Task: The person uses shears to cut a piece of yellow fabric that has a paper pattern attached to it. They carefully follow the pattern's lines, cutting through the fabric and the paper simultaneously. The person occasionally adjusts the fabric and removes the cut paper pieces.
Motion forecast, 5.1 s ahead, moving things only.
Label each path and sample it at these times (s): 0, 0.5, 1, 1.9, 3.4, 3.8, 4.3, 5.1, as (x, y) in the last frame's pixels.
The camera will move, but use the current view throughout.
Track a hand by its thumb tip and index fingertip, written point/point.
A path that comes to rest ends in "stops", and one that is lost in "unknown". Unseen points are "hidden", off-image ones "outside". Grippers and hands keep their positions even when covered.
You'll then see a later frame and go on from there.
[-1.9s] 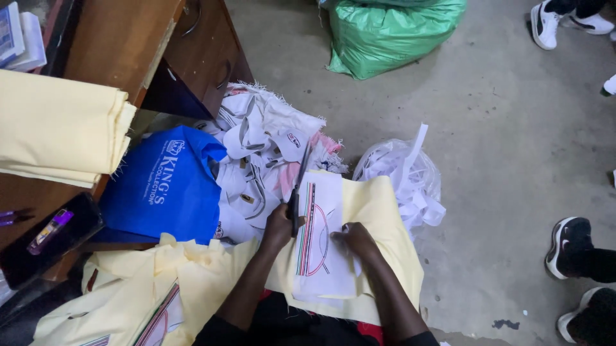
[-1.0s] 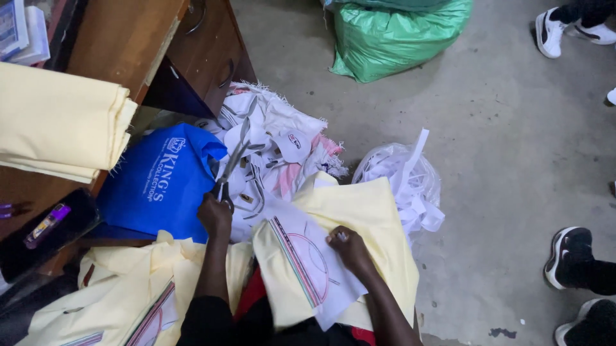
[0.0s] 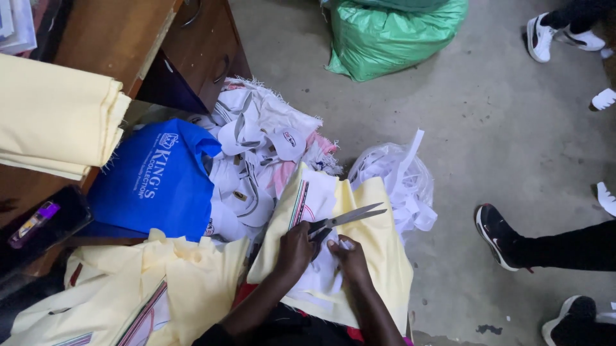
black-handled shears: (332, 222) (327, 218) (322, 207) (360, 167) (299, 212) (278, 216) (268, 277) (283, 229)
yellow embroidered fabric piece: (332, 245) (340, 243) (333, 237) (336, 235) (334, 222) (335, 218) (325, 206) (330, 206)
bunch of torn white paper strips: (329, 252) (436, 242) (374, 246) (358, 235) (329, 237) (339, 242) (319, 236) (317, 236)
left hand: (316, 238)/(310, 235) (308, 239)/(307, 230) (322, 241)/(314, 230) (353, 189)/(349, 181) (303, 225)/(309, 232) (290, 246)/(286, 246) (260, 326)/(247, 331) (301, 244)/(292, 242)
right hand: (327, 242)/(331, 247) (466, 234)/(469, 246) (387, 226)/(389, 214) (347, 242)/(352, 237) (314, 238)/(332, 249) (327, 237)/(359, 252) (309, 215)/(315, 231) (310, 217)/(311, 223)

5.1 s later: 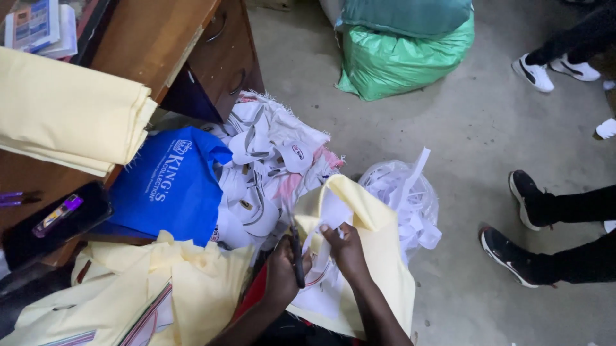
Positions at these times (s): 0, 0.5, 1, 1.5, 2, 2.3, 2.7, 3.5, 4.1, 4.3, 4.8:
black-handled shears: (294, 236) (273, 251) (284, 266) (289, 279) (298, 257) (297, 259) (287, 262) (289, 269) (278, 210) (298, 209) (277, 177)
yellow embroidered fabric piece: (342, 216) (340, 216) (339, 216) (342, 215) (331, 224) (326, 223) (322, 222) (305, 223) (304, 195) (304, 195) (296, 187)
yellow embroidered fabric piece: (361, 284) (361, 284) (361, 284) (361, 284) (361, 284) (361, 284) (361, 284) (361, 284) (361, 284) (334, 256) (328, 226)
bunch of torn white paper strips: (327, 245) (334, 233) (334, 238) (340, 239) (332, 252) (329, 259) (333, 260) (328, 279) (348, 249) (350, 238) (339, 239)
left hand: (311, 253)/(302, 251) (268, 271)/(277, 275) (267, 303)/(262, 303) (272, 314)/(272, 318) (285, 293)/(284, 289) (283, 294)/(281, 285) (267, 294)/(261, 292) (269, 296)/(266, 302) (273, 240)/(268, 232) (301, 234)/(294, 226) (278, 184)/(271, 192)
right hand: (321, 226)/(322, 232) (329, 219)/(337, 233) (327, 224)/(343, 238) (339, 223)/(350, 236) (319, 243)/(327, 258) (314, 250)/(330, 266) (320, 248)/(315, 241) (305, 275)/(323, 290) (353, 253)/(357, 247) (337, 219)/(341, 218) (343, 231)/(342, 226)

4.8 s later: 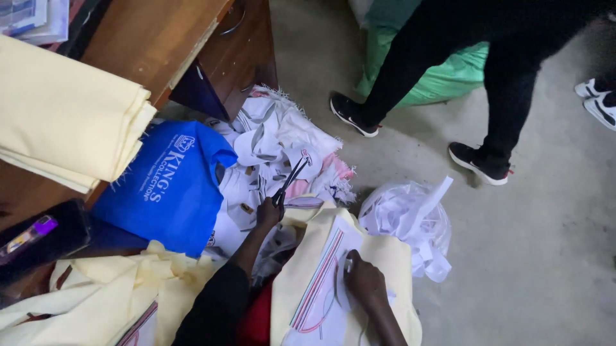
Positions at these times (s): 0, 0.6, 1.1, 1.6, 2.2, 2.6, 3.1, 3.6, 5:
black-handled shears: (283, 189) (296, 171) (257, 226) (272, 243) (284, 221) (275, 252) (275, 258) (271, 253) (264, 275)
yellow embroidered fabric piece: (303, 210) (328, 198) (362, 286) (354, 323) (344, 311) (346, 335) (346, 341) outside outside
yellow embroidered fabric piece: (342, 288) (352, 243) outside stops
bunch of torn white paper strips: (345, 274) (355, 264) (382, 292) outside (356, 322) (318, 312) (335, 309) (342, 306) (329, 327)
left hand: (284, 197)/(275, 204) (305, 185)/(299, 177) (285, 281)/(302, 252) (291, 280)/(284, 269) (299, 252)/(299, 238) (299, 293)/(306, 270) (302, 288)/(292, 281) (303, 292)/(291, 282) (286, 306)/(281, 302)
right hand: (350, 266)/(349, 259) (355, 263)/(353, 263) (379, 266)/(389, 246) (369, 336)/outside (356, 306)/(366, 324) (316, 310)/(303, 292) (314, 297)/(309, 294) (320, 304)/(318, 307) (323, 311)/(318, 323)

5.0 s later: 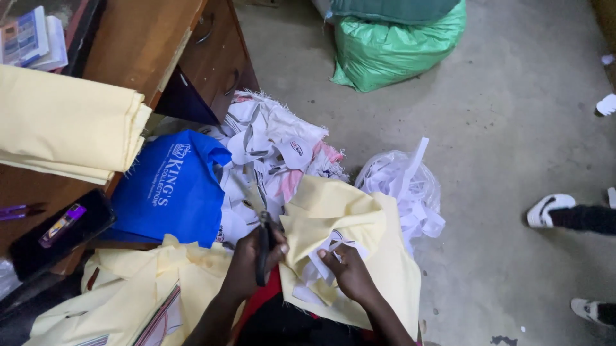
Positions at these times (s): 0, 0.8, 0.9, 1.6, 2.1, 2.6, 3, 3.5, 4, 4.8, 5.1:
black-handled shears: (264, 223) (274, 211) (269, 217) (275, 276) (287, 258) (292, 251) (281, 206) (301, 208) (308, 209) (273, 199) (294, 209)
yellow embroidered fabric piece: (329, 226) (329, 230) (327, 230) (315, 225) (315, 222) (303, 223) (311, 208) (309, 205) (313, 205) (354, 196) (325, 216)
bunch of torn white paper strips: (327, 261) (328, 245) (334, 246) (324, 248) (322, 250) (317, 257) (339, 250) (340, 245) (342, 248) (360, 234) (325, 254)
left hand: (287, 245)/(282, 243) (298, 238)/(294, 226) (284, 242)/(281, 236) (251, 325)/(239, 325) (272, 297)/(268, 302) (280, 283)/(276, 280) (286, 235)/(281, 229) (294, 231)/(289, 226) (299, 232)/(295, 225) (288, 231)/(282, 224) (317, 238)/(307, 224)
right hand: (320, 248)/(319, 262) (323, 237)/(323, 237) (333, 229)/(335, 237) (317, 229)/(324, 232) (315, 234)/(324, 202) (308, 247)/(309, 215) (339, 234)/(334, 238) (332, 213)/(340, 214) (343, 227)/(334, 202) (359, 226)/(365, 231) (332, 223)/(324, 227)

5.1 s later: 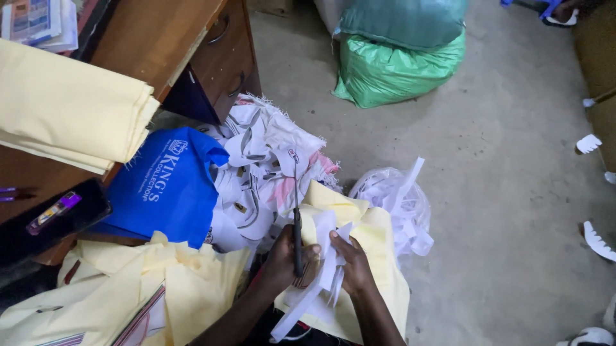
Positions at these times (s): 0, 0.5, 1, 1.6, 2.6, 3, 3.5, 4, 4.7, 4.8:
black-handled shears: (296, 216) (311, 249) (287, 289) (302, 267) (308, 212) (233, 253) (215, 233) (300, 198) (301, 205) (303, 207)
yellow embroidered fabric piece: (329, 226) (329, 219) (331, 220) (323, 222) (323, 221) (227, 269) (114, 297) stops
bunch of torn white paper strips: (324, 264) (331, 252) (331, 249) (322, 264) (327, 269) (361, 252) (450, 255) (398, 200) (391, 202) (396, 201)
left hand: (319, 248)/(308, 233) (300, 283)/(298, 292) (276, 331)/(273, 335) (288, 309)/(285, 293) (312, 242)/(298, 224) (223, 262)/(222, 254) (218, 261)/(204, 246) (304, 221)/(297, 218) (307, 223)/(297, 218) (311, 224)/(302, 220)
right hand: (334, 233)/(325, 237) (338, 221)/(332, 219) (338, 221)/(334, 224) (326, 249)/(328, 255) (334, 245)/(329, 248) (365, 237)/(362, 235) (458, 252)/(456, 250) (399, 209)/(399, 207) (377, 197)/(395, 194) (385, 200)/(397, 196)

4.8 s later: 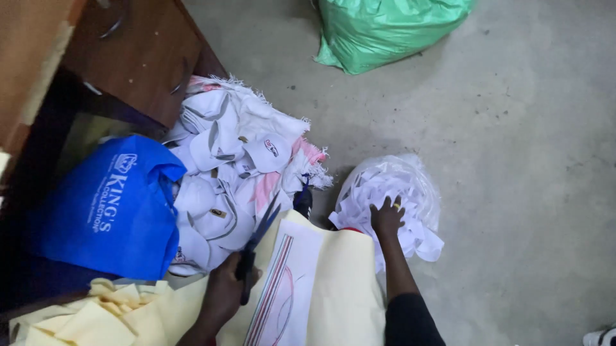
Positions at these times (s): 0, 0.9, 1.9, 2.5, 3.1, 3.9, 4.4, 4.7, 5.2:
black-handled shears: (250, 248) (220, 253) (257, 271) (271, 292) (230, 257) (263, 257) (156, 256) (222, 287) (262, 318)
yellow embroidered fabric piece: (313, 288) (296, 319) (301, 322) (291, 328) (295, 330) (297, 333) (296, 320) (300, 308) (297, 297)
bunch of torn white paper strips: (387, 204) (368, 237) stops
torn white paper strip: (308, 284) (298, 291) (300, 309) (362, 340) outside (303, 338) (313, 283) (319, 300) (364, 345)
left hand: (259, 272)/(250, 265) (238, 288)/(230, 280) (249, 310)/(234, 288) (256, 328)/(239, 301) (236, 293)/(233, 286) (248, 290)/(251, 278) (180, 273)/(174, 265) (227, 327)/(225, 316) (237, 344)/(236, 336)
right hand: (373, 204)/(388, 197) (265, 304)/(272, 314) outside/(267, 330) outside outside (263, 322)/(262, 308) (281, 277)/(292, 265) (286, 281)/(307, 261) (350, 345)/(352, 327)

